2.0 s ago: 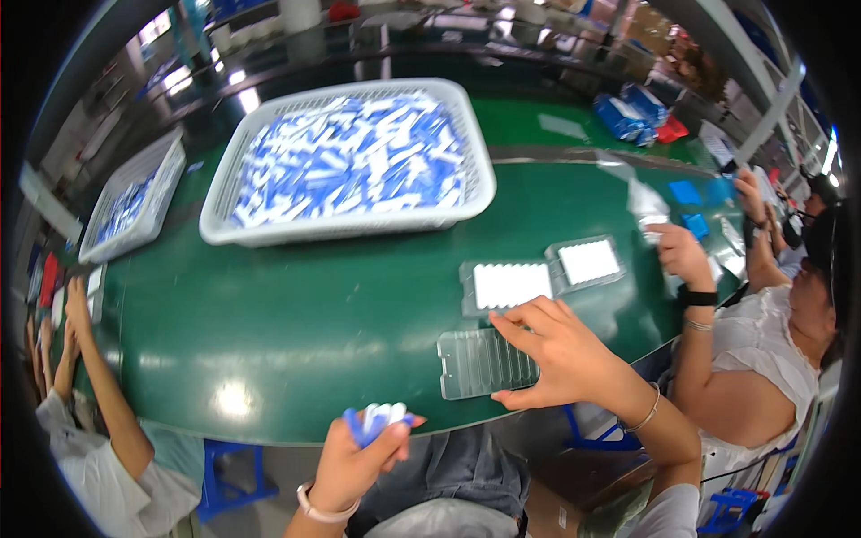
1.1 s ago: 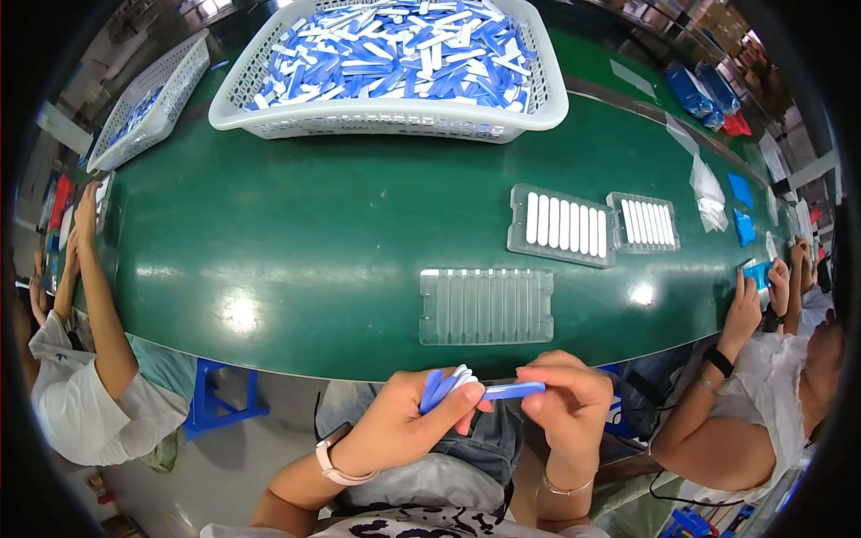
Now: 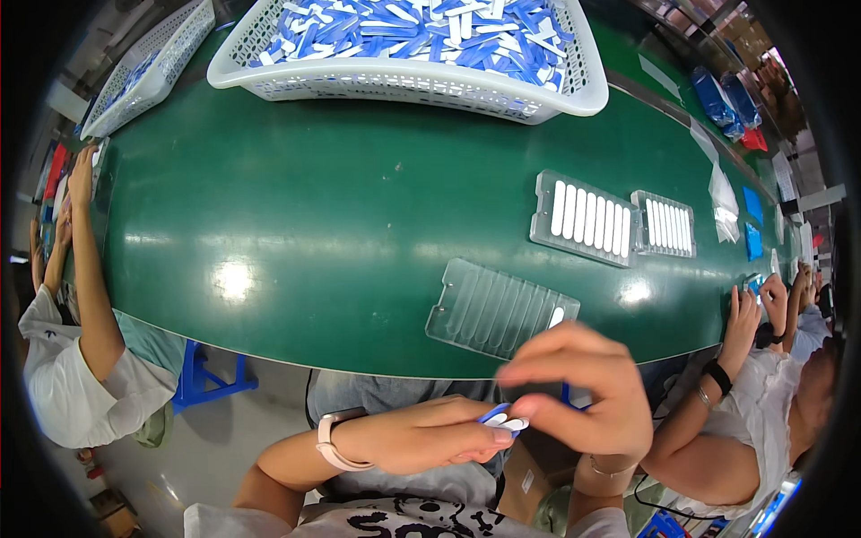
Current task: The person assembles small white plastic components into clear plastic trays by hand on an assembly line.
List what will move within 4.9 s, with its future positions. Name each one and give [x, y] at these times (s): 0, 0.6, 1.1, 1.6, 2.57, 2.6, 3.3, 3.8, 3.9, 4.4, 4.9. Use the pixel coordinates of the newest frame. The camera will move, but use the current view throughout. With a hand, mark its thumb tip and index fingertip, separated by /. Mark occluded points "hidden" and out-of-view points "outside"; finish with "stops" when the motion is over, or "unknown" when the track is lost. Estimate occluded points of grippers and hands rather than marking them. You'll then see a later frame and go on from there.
bunch of blue and white plastic strips: [503, 420] [461, 386] [467, 388] [459, 396] [438, 373] [438, 373] [439, 372] [432, 376] [435, 376] [444, 379] [442, 383]
blue and white plastic strip: hidden [520, 369] [510, 376] [507, 385] [490, 376] [491, 376] [552, 358] [536, 333] [548, 337] [536, 342] [541, 328]
left hand: [510, 430]/[468, 457] [474, 386]/[473, 413] [491, 389]/[488, 365] [487, 399]/[489, 412] [459, 369]/[468, 384] [460, 370]/[465, 383] [459, 369]/[460, 375] [448, 374]/[451, 379] [451, 379]/[461, 378] [457, 381]/[468, 384] [458, 390]/[468, 390]
right hand: [516, 406]/[513, 382] [552, 336]/[546, 341] [525, 346]/[532, 358] [520, 393]/[519, 367] [497, 395]/[504, 367] [496, 394]/[504, 368] [579, 362]/[587, 347] [563, 314]/[574, 304] [564, 310]/[579, 303] [552, 306]/[571, 295] [558, 327]/[569, 293]

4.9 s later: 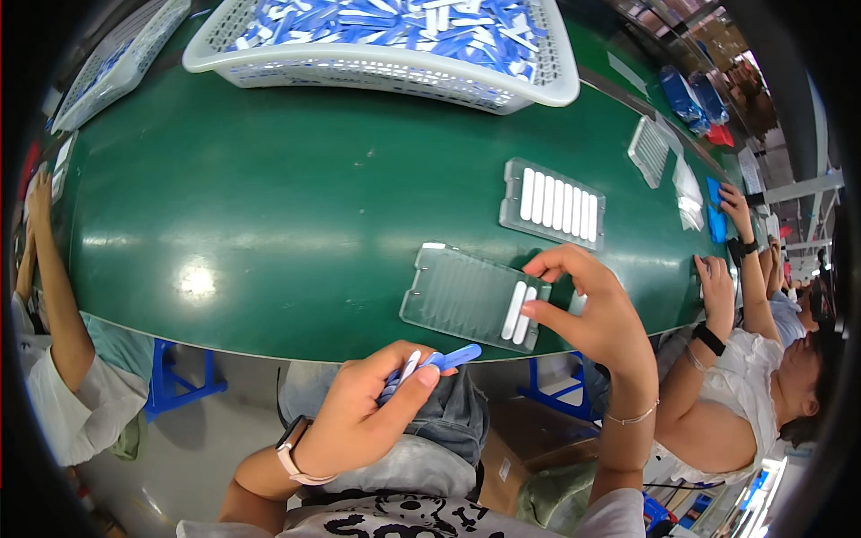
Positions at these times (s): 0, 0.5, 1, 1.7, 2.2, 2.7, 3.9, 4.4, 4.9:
bunch of blue and white plastic strips: [417, 369] [429, 375] [421, 356] [386, 384] [398, 375] [399, 368] [395, 370] [389, 372] [372, 374]
left hand: [434, 374]/[443, 375] [452, 373]/[462, 369] [442, 361]/[456, 332] [407, 346]/[413, 380] [456, 398]/[423, 400] [431, 356]/[438, 371] [428, 364]/[441, 362] [436, 376]/[423, 383] [423, 381]/[419, 388]
right hand: [530, 308]/[540, 274] [488, 381]/[480, 357] [488, 360]/[513, 329] [504, 291]/[520, 272] [480, 368]/[461, 350] [516, 310]/[520, 283] [523, 315]/[534, 309] [467, 345]/[467, 302] [456, 368]/[466, 342]

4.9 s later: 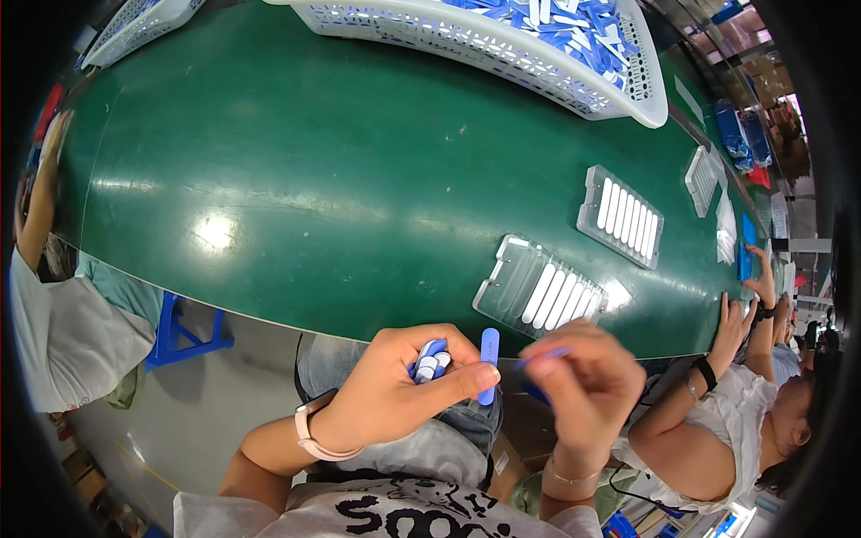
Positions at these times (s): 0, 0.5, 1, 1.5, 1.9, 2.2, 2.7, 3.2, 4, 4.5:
clear slotted plastic tray: [540, 292] [540, 292] [544, 295] [554, 300] [520, 207] [563, 157] [679, 253] stops
clear slotted plastic tray: [701, 182] [701, 182] [701, 182] [701, 182] [701, 182] [701, 182] [701, 182] [705, 184] [492, 185] [613, 224]
bunch of blue and white plastic strips: [439, 363] [440, 383] [431, 358] [422, 331] [413, 306] [361, 297] [360, 345] [324, 346] [329, 341] [406, 377]
left hand: [494, 376]/[484, 382] [476, 346]/[474, 336] [446, 330]/[481, 298] [454, 310]/[481, 274] [404, 303]/[464, 244] [353, 296]/[408, 253] [356, 322]/[387, 320] [323, 294]/[359, 285] [339, 343]/[361, 326] [426, 355]/[451, 344]
right hand: [524, 365]/[540, 341] [522, 323]/[526, 309] [518, 325]/[529, 302] [536, 333]/[580, 273] [506, 251]/[536, 162] [541, 194]/[563, 123] [700, 198]/[696, 166] [702, 206]/[693, 181] [481, 219]/[476, 111] [661, 246]/[676, 204]

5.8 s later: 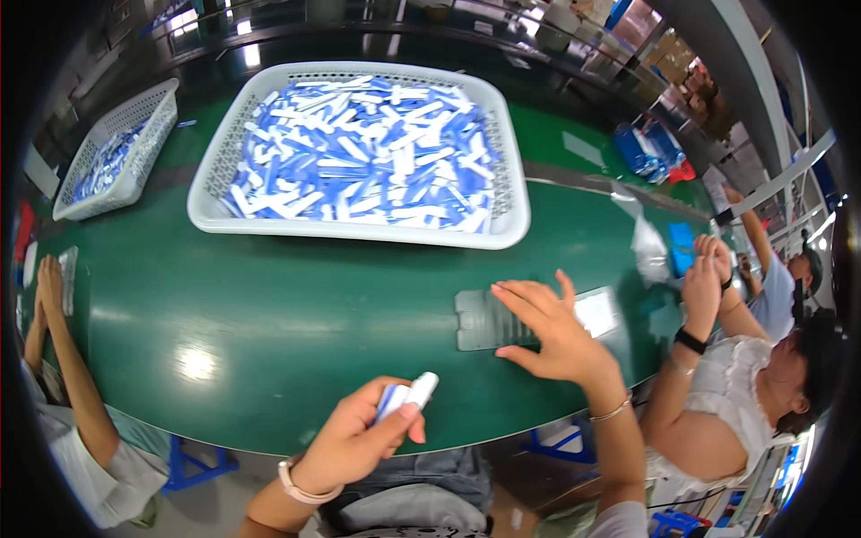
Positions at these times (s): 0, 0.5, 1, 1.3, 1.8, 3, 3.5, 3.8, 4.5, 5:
clear slotted plastic tray: [503, 319] [466, 341] [466, 341] [466, 341] [462, 355] [460, 377] stops
bunch of blue and white plastic strips: [405, 398] [363, 405] [402, 416] [439, 402] [470, 427] [372, 437] [429, 430] [435, 453] [439, 433] [433, 433]
blue and white plastic strip: hidden hidden [475, 434] [562, 405] [539, 345] [503, 377] stops
blue and white plastic strip: hidden hidden hidden hidden hidden [496, 454] [496, 375] stops
left hand: [412, 408]/[420, 397] [390, 409]/[388, 393] [422, 413]/[429, 396] [444, 399]/[443, 390] [443, 426]/[438, 424] [385, 423]/[392, 410] [424, 426]/[442, 409] [440, 455]/[471, 440] [446, 436]/[469, 432] [439, 421]/[467, 420]
right hand: [505, 354]/[499, 292] [406, 414]/[408, 382] [472, 436]/[475, 419] [537, 412]/[557, 400] [539, 347]/[544, 327] [500, 465]/[502, 467] [500, 368]/[501, 337] [498, 389]/[497, 344] [509, 343]/[497, 337] [487, 377]/[486, 338]

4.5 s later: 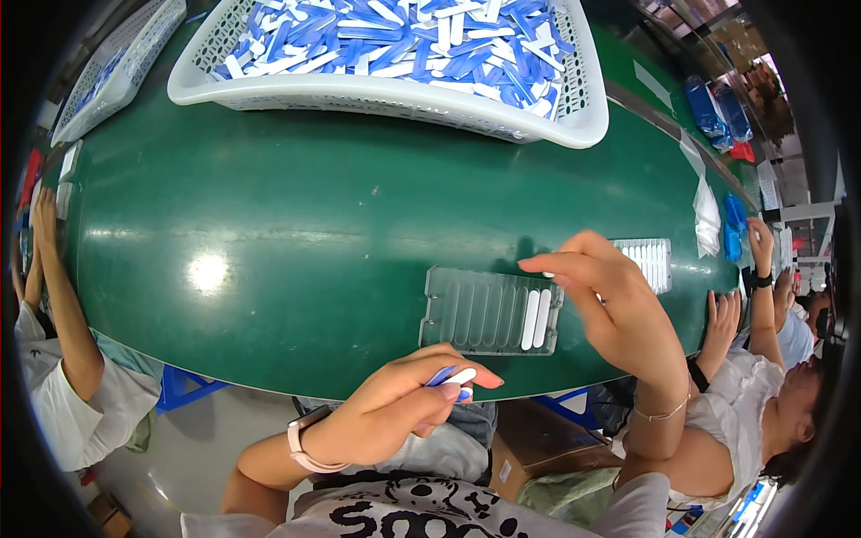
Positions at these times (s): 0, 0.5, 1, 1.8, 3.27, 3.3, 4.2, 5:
bunch of blue and white plastic strips: [452, 382] [445, 380] [455, 374] [403, 375] [391, 379] [392, 378] [409, 366] [398, 343]
left hand: [461, 388]/[490, 385] [456, 368]/[490, 369] [469, 369]/[502, 371] [448, 375]/[437, 385] [410, 387]/[427, 372] [409, 387]/[423, 375] [428, 379]/[453, 375] [387, 361]/[409, 331]
right hand: [560, 278]/[546, 267] [523, 317]/[530, 267] [464, 403]/[483, 359] [489, 374]/[492, 331] [502, 309]/[510, 270] [503, 313]/[510, 270] [482, 385]/[488, 365] [498, 305]/[498, 266]

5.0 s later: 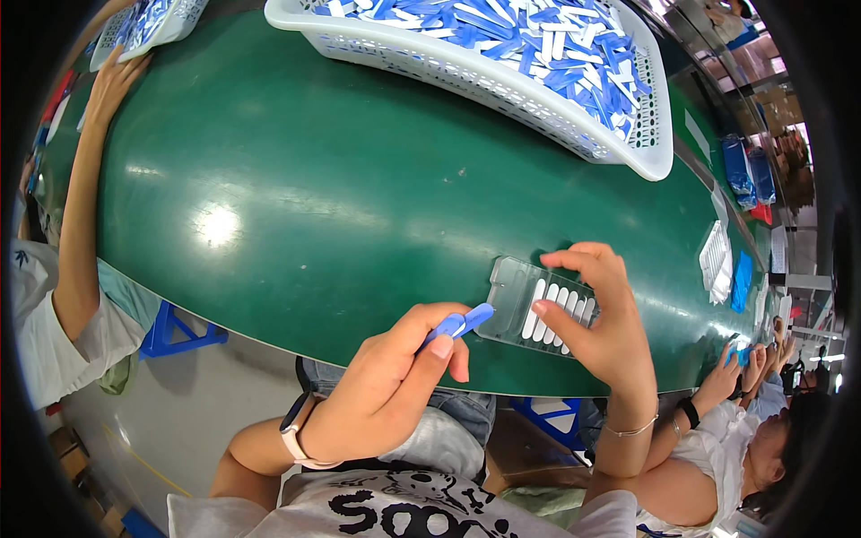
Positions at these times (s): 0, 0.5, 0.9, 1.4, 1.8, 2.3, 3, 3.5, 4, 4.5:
bunch of blue and white plastic strips: [457, 325] [464, 360] [456, 341] [469, 343] [474, 350] [471, 339] [484, 354] [483, 346] [470, 346] [462, 347]
blue and white plastic strip: hidden [503, 373] [483, 380] [520, 300] stops
left hand: [446, 342]/[468, 315] [475, 365]/[485, 359] [469, 339]/[474, 343] [474, 358]/[491, 326] [482, 363]/[489, 351] [475, 351]/[489, 340] [498, 365]/[496, 366] [487, 350]/[496, 355] [473, 349]/[484, 355] [466, 351]/[478, 356]
right hand: [545, 306]/[552, 270] [509, 367]/[505, 363] [491, 382]/[491, 375] [535, 295]/[552, 277] [521, 304]/[538, 266] [529, 306]/[542, 264] [517, 352]/[520, 339] [517, 350]/[535, 327] [481, 363]/[537, 331] [521, 354]/[540, 328]

